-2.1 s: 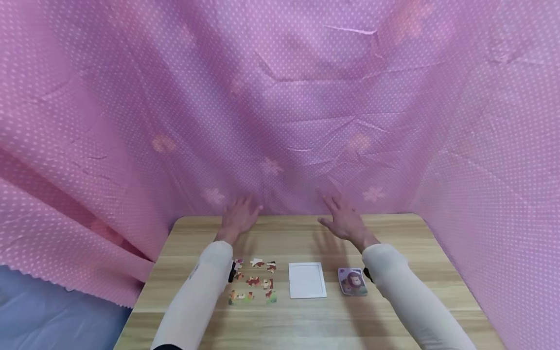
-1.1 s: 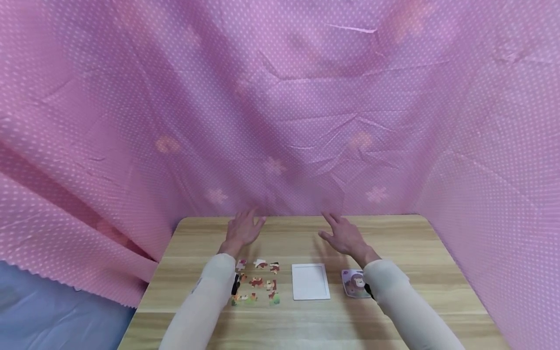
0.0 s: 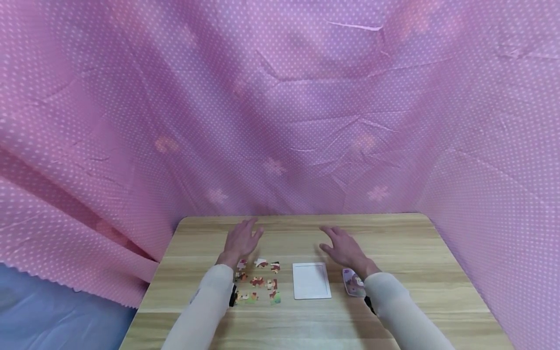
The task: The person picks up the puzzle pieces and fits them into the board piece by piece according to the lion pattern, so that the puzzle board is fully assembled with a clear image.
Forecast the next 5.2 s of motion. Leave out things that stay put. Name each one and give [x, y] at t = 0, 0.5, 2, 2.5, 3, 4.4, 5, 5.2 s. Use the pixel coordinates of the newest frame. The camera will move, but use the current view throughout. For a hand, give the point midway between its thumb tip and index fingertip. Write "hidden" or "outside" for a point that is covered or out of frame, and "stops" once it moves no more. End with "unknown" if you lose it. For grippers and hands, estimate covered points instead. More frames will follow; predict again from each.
left hand: [257, 223] [256, 231] [248, 250] [246, 257] [243, 261] stops
right hand: [317, 236] [316, 244] [317, 264] [318, 267] [320, 269] [323, 281] [323, 276] [322, 276]

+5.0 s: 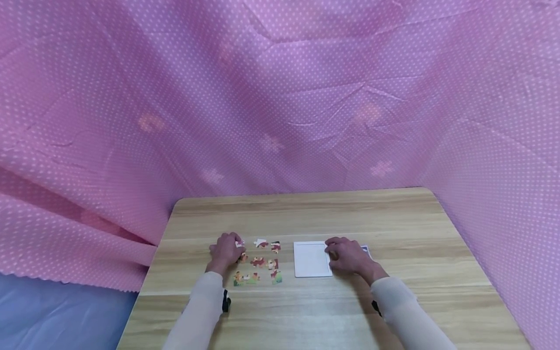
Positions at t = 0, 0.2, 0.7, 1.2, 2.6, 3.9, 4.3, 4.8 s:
white puzzle piece with pink patch: [239, 245] [239, 244] [238, 245] [239, 244] [249, 241] [286, 252] [292, 256] [299, 256]
left hand: [239, 245] [239, 244] [236, 246] [239, 245] [248, 239] [283, 248] [289, 250] [295, 252]

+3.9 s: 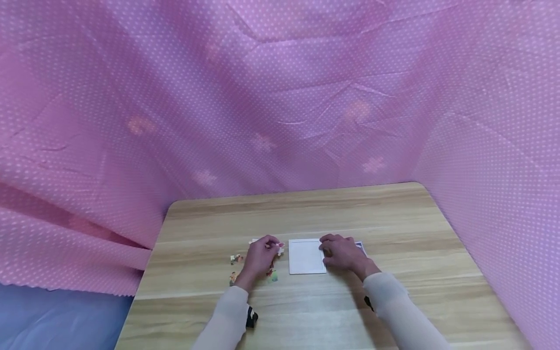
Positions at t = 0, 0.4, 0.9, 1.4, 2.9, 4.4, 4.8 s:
white puzzle piece with pink patch: [279, 249] [285, 252] [291, 252] [295, 252] stops
left hand: [276, 245] [282, 247] [288, 248] [290, 248] stops

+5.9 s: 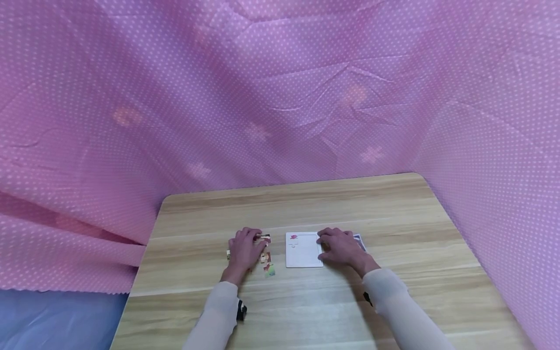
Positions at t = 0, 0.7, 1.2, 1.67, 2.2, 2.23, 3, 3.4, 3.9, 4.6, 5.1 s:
white puzzle piece with brown mane: [252, 233] [252, 233] [250, 229] [250, 231] [252, 233] [252, 233] [275, 237] [285, 237] [289, 232] [294, 227] [300, 234]
left hand: [261, 236] [249, 229] [247, 227] [246, 228] [248, 232] [249, 232] [270, 235] [278, 235] [284, 230] [287, 224] [293, 230]
right hand: [314, 250] [311, 246] [308, 243] [309, 244] [311, 250] [311, 250] [310, 252] [309, 249] [308, 242] [303, 237] [309, 244]

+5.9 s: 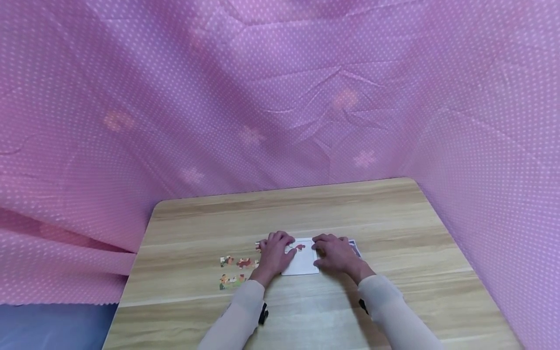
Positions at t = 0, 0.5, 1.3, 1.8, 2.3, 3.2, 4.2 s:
left hand: [292, 244] [290, 241] [284, 231] [275, 228] [267, 232] [257, 240] [258, 239]
right hand: [308, 255] [305, 252] [302, 244] [301, 243] [302, 246] [305, 253] [305, 252]

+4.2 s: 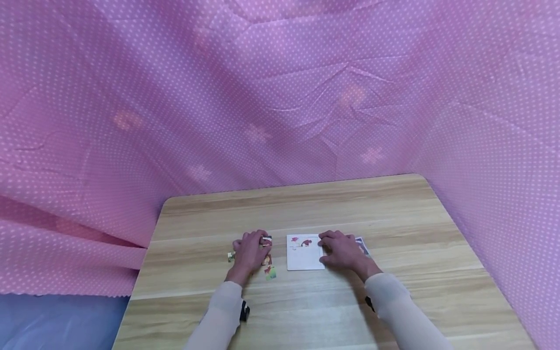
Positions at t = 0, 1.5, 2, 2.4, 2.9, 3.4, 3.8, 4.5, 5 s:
brown puzzle piece with dark corner: [266, 241] [292, 245] [300, 244] [306, 241] [308, 238] [310, 240] [311, 240] stops
left hand: [266, 240] [288, 243] [296, 242] [302, 239] [304, 235] [306, 234] [305, 237] stops

